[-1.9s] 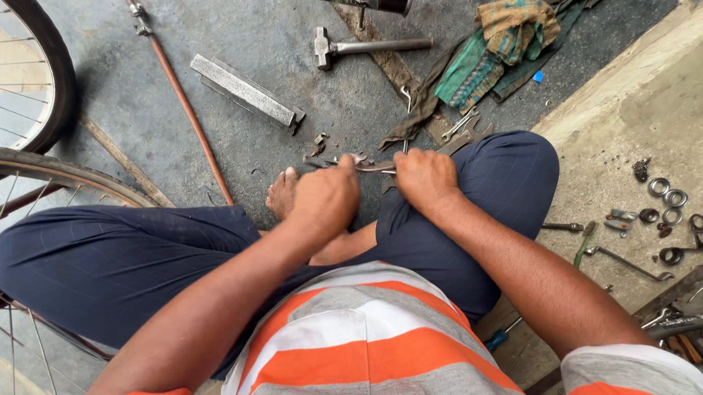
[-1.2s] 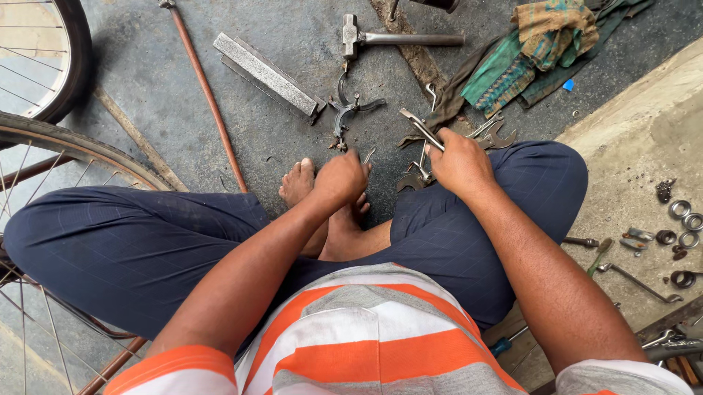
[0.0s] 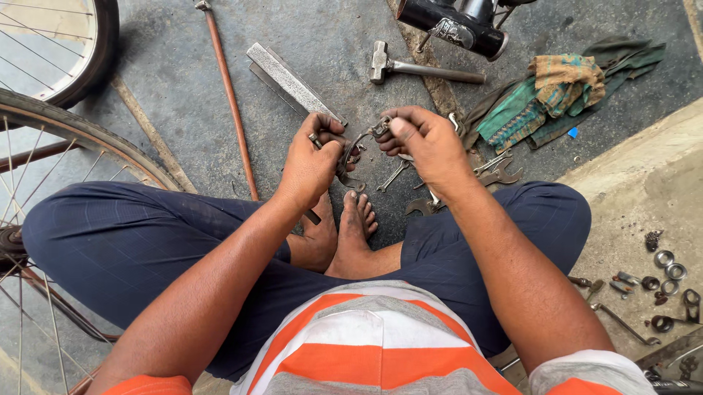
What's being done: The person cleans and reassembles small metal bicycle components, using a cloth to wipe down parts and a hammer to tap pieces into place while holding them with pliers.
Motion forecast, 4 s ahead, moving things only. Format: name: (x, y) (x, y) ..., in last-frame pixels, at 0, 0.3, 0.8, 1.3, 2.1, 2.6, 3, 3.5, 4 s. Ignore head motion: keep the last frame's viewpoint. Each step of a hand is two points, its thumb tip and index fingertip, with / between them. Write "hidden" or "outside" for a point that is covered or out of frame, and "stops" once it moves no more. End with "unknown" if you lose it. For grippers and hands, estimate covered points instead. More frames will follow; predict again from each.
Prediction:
steel hammer: (412, 69) (412, 69) (412, 69) (412, 69) (393, 66) (374, 107) (321, 133) (325, 129) (335, 129)
bicycle brake caliper: (351, 148) (353, 148) (370, 155) (368, 160) (309, 142) (313, 145) (316, 138) stops
left hand: (337, 144)/(341, 129) (340, 164)/(355, 125) (354, 181)/(366, 150) (362, 188)/(366, 155) (300, 147)/(294, 146) (303, 148)/(298, 149) (304, 149)/(302, 149) stops
right hand: (396, 125)/(386, 121) (400, 137)/(397, 123) (410, 172)/(415, 153) (415, 173)/(416, 154) (401, 86)/(402, 58) (381, 119)/(390, 115) (337, 145)/(344, 120) (334, 141)/(344, 124) (330, 138)/(336, 125)

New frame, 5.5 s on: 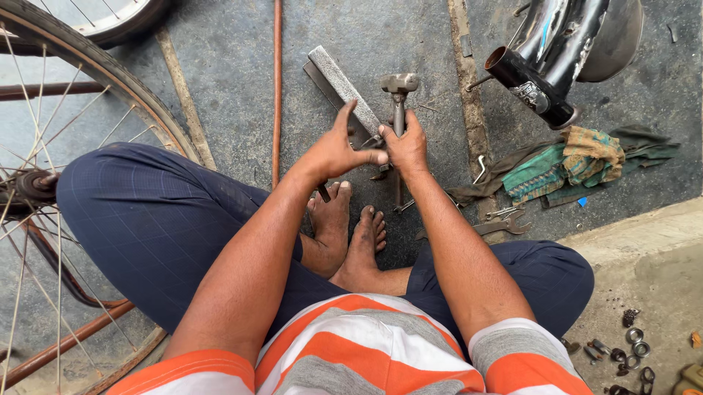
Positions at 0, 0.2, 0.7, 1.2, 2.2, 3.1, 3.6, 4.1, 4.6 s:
steel hammer: (399, 115) (397, 116) (406, 133) (409, 133) (418, 147) (489, 182) stops
bicycle brake caliper: (360, 145) (361, 146) (351, 146) (354, 147) (354, 145) (399, 169) (424, 159) (434, 170) (391, 159)
left hand: (384, 156)/(349, 99) (363, 155)/(353, 138) (345, 141)/(348, 149) (344, 140)/(347, 150) (340, 137)/(344, 138) (405, 147)/(403, 170) (428, 164)/(418, 162) (443, 177)/(426, 178) (406, 169)/(388, 168)
right hand: (380, 126)/(392, 121) (376, 127)/(389, 124) (400, 146)/(412, 143) (403, 144)/(410, 142) (409, 146)/(419, 148) (421, 156)/(423, 142) (440, 153)/(439, 139) (459, 160)/(452, 149) (465, 159)/(463, 152)

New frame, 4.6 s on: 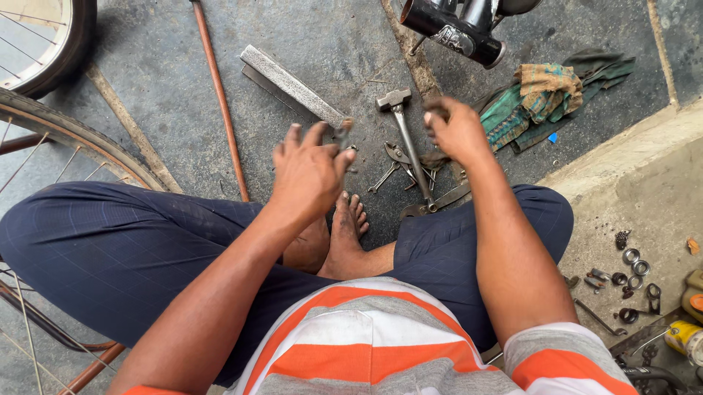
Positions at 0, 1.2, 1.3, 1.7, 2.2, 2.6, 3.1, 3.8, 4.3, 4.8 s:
bicycle brake caliper: (338, 140) (363, 160) (366, 159) (369, 159) (374, 175) (381, 193) (386, 201) (383, 181) (383, 188) (382, 181)
small flat spanner: hidden (407, 123) (437, 127) (418, 161) (411, 168) (421, 186) (427, 190) (413, 178) (422, 181) (409, 179)
left hand: (353, 147)/(340, 150) (369, 170)/(352, 174) (372, 168)/(353, 174) (377, 166)/(359, 173) (382, 184)/(361, 186) (387, 205)/(363, 203) (393, 213)/(364, 213) (392, 191)/(362, 195) (392, 197)/(364, 202) (392, 192)/(362, 196)
right hand: (424, 121)/(422, 115) (399, 138)/(397, 122) (422, 134)/(427, 124) (414, 177)/(415, 159) (417, 174)/(409, 168) (429, 187)/(422, 183) (438, 195)/(426, 186) (416, 187)/(405, 196) (432, 189)/(422, 189) (414, 189)/(405, 197)

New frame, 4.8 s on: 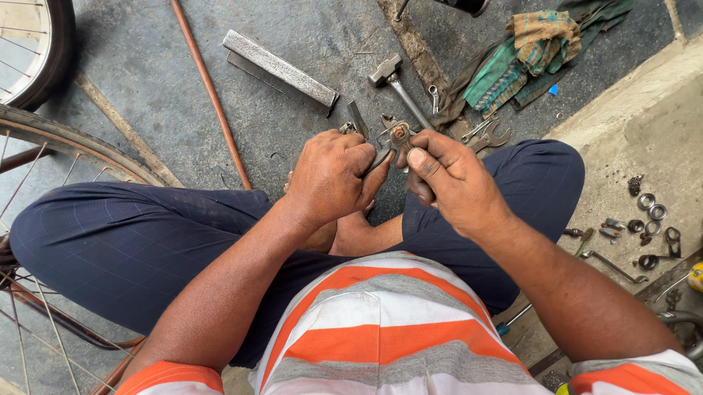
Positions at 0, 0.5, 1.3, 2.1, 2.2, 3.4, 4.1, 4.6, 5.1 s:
metal pliers: (391, 123) (391, 123) (391, 123) (391, 123) (397, 121) (456, 203) (432, 190) (395, 170) (382, 157)
bicycle brake caliper: (377, 155) (381, 165) (381, 162) (328, 135) (325, 127) (344, 130) (355, 138) (336, 147) (331, 153)
small flat spanner: (403, 148) (421, 149) (421, 147) hidden hidden hidden hidden hidden (311, 135)
left hand: (388, 165)/(358, 173) (390, 173)/(365, 177) (389, 172)/(366, 176) (319, 105)/(332, 122) (311, 93)/(325, 113) (360, 152)/(337, 161) (360, 137)/(356, 151) (320, 137)/(299, 140) (316, 141)/(317, 135)
right hand: (410, 157)/(402, 168) (431, 155)/(424, 158) (430, 154)/(424, 159) (391, 106)/(396, 109) (394, 118)/(398, 106) (405, 218)/(401, 218) (387, 188)/(394, 204) (352, 152)/(356, 169) (350, 150)/(366, 166)

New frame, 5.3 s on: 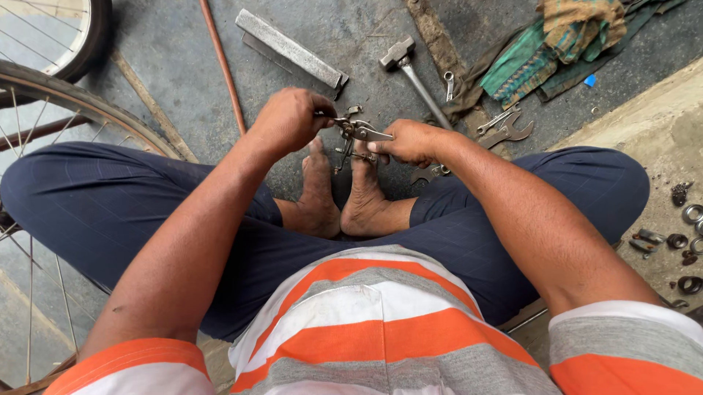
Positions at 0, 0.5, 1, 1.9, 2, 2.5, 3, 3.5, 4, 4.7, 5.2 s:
metal pliers: (366, 133) (363, 137) (365, 140) (366, 138) (366, 137) (376, 137) (369, 134) (372, 137) (370, 131) (383, 138) (372, 133)
small flat spanner: (333, 120) (332, 123) (332, 125) (325, 144) hidden hidden hidden hidden hidden hidden hidden
left hand: (331, 125)/(333, 119) (331, 130)/(326, 131) (335, 136)/(331, 129) (327, 154)/(327, 149) (331, 139)/(332, 137) (353, 125)/(342, 120) (349, 111)/(337, 110) (351, 148)/(348, 154) (338, 118)/(327, 122) (374, 135)/(366, 119) (340, 132)/(323, 134)
right hand: (369, 148)/(389, 164) (370, 156)/(388, 167) (368, 157)/(384, 165) (366, 153)/(384, 167) (363, 152)/(378, 165) (365, 150)/(386, 164) (365, 151)/(382, 163) (368, 146)/(387, 161) (365, 146)/(384, 160) (367, 146)/(378, 154) (369, 152)/(388, 164)

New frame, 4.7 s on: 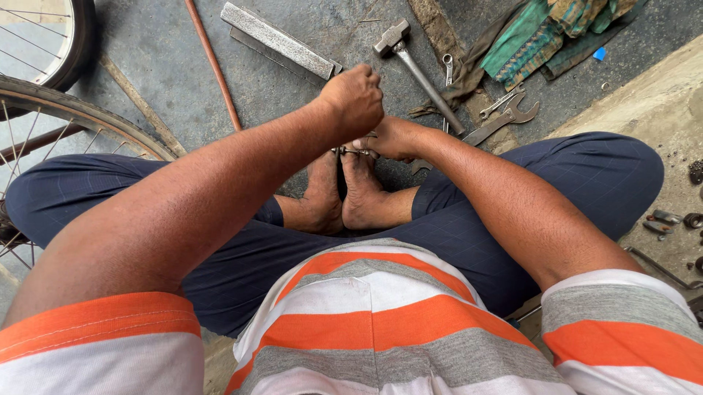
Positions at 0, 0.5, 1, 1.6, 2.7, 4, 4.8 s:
left hand: (361, 130)/(352, 114) (326, 130)/(309, 133) (312, 138)/(314, 129) (361, 138)/(352, 122) (326, 118)/(315, 125) (312, 126)/(316, 119) (334, 126)/(325, 125)
right hand: (354, 142)/(367, 149) (358, 148)/(378, 158) stops

